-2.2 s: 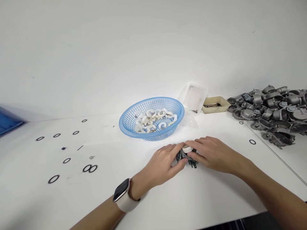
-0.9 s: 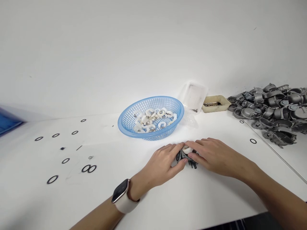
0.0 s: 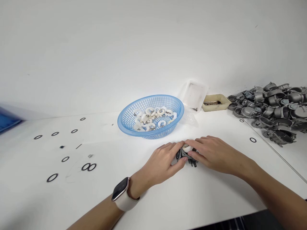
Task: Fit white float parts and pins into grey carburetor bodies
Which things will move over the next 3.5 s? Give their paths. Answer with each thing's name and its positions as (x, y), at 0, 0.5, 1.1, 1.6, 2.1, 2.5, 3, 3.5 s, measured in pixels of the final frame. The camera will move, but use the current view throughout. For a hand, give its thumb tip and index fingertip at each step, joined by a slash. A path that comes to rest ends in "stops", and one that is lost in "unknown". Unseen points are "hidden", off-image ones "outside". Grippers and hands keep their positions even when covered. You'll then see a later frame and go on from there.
grey carburetor body with white float: (186, 153) (186, 153) (186, 153) (186, 153) (186, 154) (187, 153) (188, 158) (186, 161)
left hand: (186, 156)/(187, 147) (185, 156)/(186, 147) (185, 157)/(186, 147) (185, 156)/(186, 146) (185, 157)/(186, 146) (185, 156)/(186, 147) (184, 164)/(188, 151) (178, 167)/(181, 160)
right hand: (190, 151)/(185, 146) (190, 151)/(185, 146) (191, 151)/(185, 145) (193, 152)/(187, 146) (200, 154)/(187, 145) (190, 151)/(185, 146) (194, 162)/(187, 155) (191, 168)/(184, 158)

